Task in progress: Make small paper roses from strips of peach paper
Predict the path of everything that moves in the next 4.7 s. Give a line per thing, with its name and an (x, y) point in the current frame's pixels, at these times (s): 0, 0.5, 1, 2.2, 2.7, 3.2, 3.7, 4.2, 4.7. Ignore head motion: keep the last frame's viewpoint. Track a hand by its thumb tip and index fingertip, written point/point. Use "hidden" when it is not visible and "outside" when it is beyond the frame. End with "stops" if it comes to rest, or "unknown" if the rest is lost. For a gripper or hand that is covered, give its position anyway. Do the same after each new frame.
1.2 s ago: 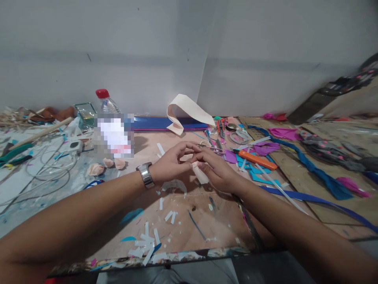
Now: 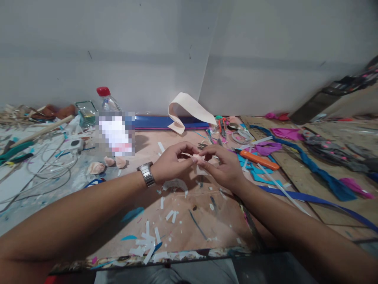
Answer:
partly rolled peach paper rose: (198, 162) (198, 164) (199, 167) (199, 161) (197, 158) (200, 159) (196, 147) (197, 147) (197, 160)
left hand: (201, 158)/(199, 155) (200, 158)/(201, 156) (202, 162)/(202, 159) (199, 157)/(199, 146) (200, 157)/(202, 148) (196, 154)/(198, 150) (192, 148)/(188, 140) (192, 149)/(190, 140) (200, 164)/(203, 153)
right hand: (197, 162)/(200, 157) (199, 160)/(203, 162) (200, 160)/(204, 163) (204, 155)/(204, 148) (202, 157)/(201, 146) (206, 150)/(207, 147) (204, 153)/(207, 151) (206, 152)/(209, 153) (197, 158)/(201, 155)

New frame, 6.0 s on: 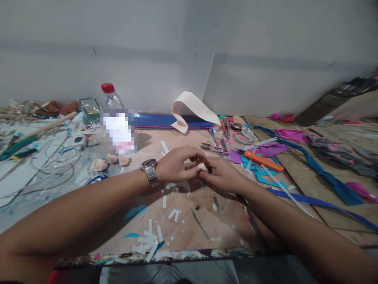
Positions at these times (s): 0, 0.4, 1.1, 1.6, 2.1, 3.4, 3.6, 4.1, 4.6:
left hand: (200, 168)/(207, 163) (206, 169)/(208, 159) (207, 169)/(211, 165) (205, 165)/(206, 159) (206, 166)/(205, 161) (203, 159)/(201, 154) (199, 153)/(197, 150) (203, 157)/(200, 154) (205, 163)/(202, 160)
right hand: (197, 171)/(192, 167) (197, 167)/(194, 168) (196, 174)/(198, 177) (197, 167)/(200, 175) (194, 173)/(196, 178) (191, 171)/(198, 178) (192, 169)/(196, 177) (197, 164)/(195, 176) (198, 168)/(198, 180)

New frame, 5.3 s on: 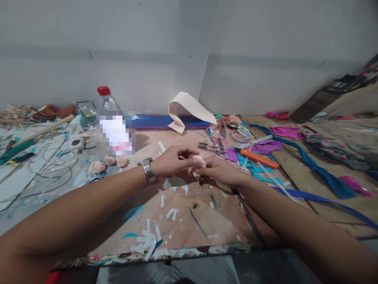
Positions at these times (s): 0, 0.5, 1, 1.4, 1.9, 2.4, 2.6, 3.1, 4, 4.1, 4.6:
partly rolled peach paper rose: (198, 163) (200, 160) (197, 160) (197, 160) (197, 160) (193, 149) (194, 150) (193, 152) (194, 153) stops
left hand: (202, 160)/(200, 156) (203, 161)/(196, 162) (201, 159)/(194, 161) (200, 165)/(192, 172) (202, 165)/(196, 174) (201, 154)/(195, 161) (201, 155)/(192, 164) (200, 158)/(189, 167) (200, 162)/(191, 167) (200, 163)/(191, 167) (200, 167)/(194, 167)
right hand: (192, 171)/(193, 176) (192, 168)/(195, 175) (194, 160)/(193, 154) (195, 159)/(193, 156) (195, 158)/(194, 157) (201, 156)/(197, 151) (200, 160)/(193, 159) (195, 162)/(194, 159) (194, 161)/(196, 162) (195, 161)/(196, 162) (195, 159)/(201, 159)

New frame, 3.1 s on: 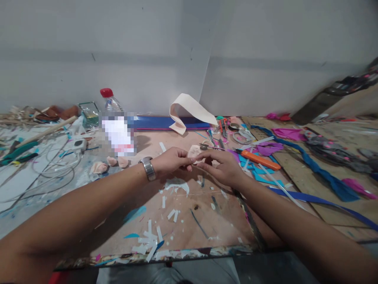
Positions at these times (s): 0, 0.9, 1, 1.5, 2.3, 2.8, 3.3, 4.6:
partly rolled peach paper rose: (194, 153) (195, 155) (195, 155) (196, 155) (201, 159) stops
left hand: (201, 159)/(191, 169) (202, 164)/(192, 168) (201, 165)/(192, 169) (201, 168)/(196, 168) (197, 164)/(192, 166) (195, 163)/(191, 163) (197, 161)/(195, 160) (204, 160)/(196, 168)
right hand: (196, 163)/(195, 160) (196, 162)/(198, 163) (196, 162)/(197, 163) (196, 161)/(202, 160) (195, 166)/(196, 153) (193, 166)/(198, 170) (192, 167)/(196, 171) (197, 158)/(198, 160)

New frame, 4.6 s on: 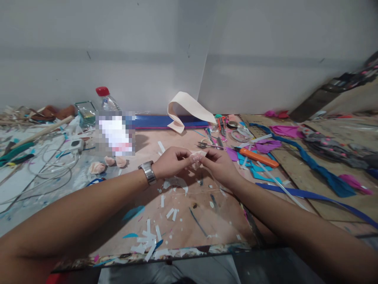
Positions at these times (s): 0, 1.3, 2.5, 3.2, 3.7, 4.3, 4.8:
partly rolled peach paper rose: (197, 159) (192, 162) (195, 166) (197, 164) (198, 163) (197, 163) (195, 162)

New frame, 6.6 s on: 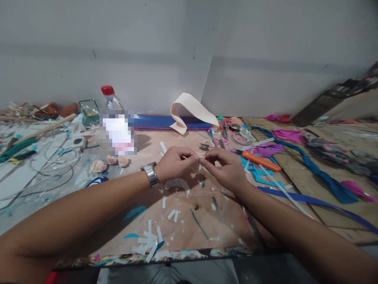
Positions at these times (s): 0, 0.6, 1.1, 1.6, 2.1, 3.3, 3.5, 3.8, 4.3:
left hand: (201, 156)/(200, 164) (201, 155)/(199, 160) (201, 155)/(198, 158) (199, 157)/(196, 155) (199, 157)/(199, 155) (203, 158)/(201, 151) stops
right hand: (200, 159)/(204, 162) (201, 159)/(202, 160) (200, 160)/(200, 161) (202, 158)/(202, 158) (203, 158)/(202, 159) (204, 160)/(200, 159) (204, 160)/(199, 159) (200, 160)/(200, 157) (198, 160)/(196, 158)

